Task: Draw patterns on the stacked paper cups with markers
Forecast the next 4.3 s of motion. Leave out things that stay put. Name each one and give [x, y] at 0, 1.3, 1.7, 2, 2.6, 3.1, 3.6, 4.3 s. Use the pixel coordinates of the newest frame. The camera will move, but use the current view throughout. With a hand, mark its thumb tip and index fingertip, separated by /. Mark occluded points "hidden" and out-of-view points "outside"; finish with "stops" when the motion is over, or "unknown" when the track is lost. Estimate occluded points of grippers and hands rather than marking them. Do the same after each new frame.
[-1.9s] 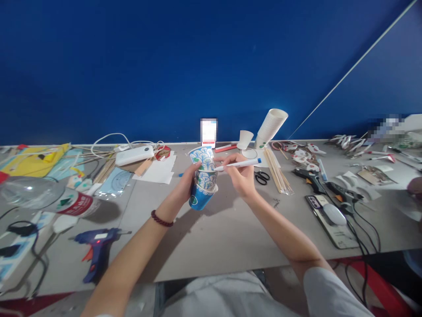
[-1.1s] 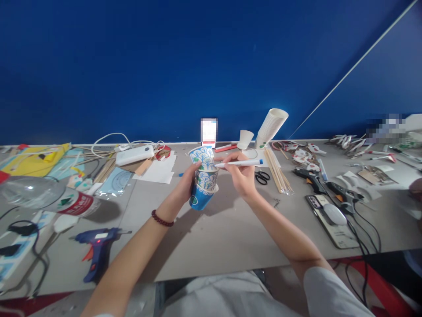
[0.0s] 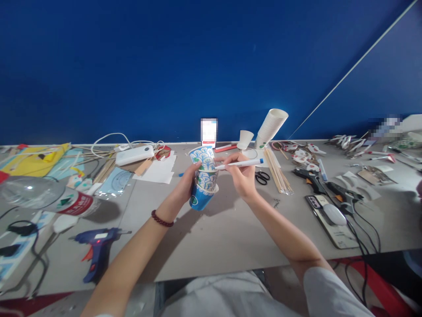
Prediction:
right hand: [226, 164]/[227, 166] [224, 159]/[226, 160] [221, 161]/[221, 160] [221, 161]/[221, 160] [222, 163]/[224, 164] [222, 164]/[225, 167] [225, 158]/[226, 158] [223, 161]/[226, 162]

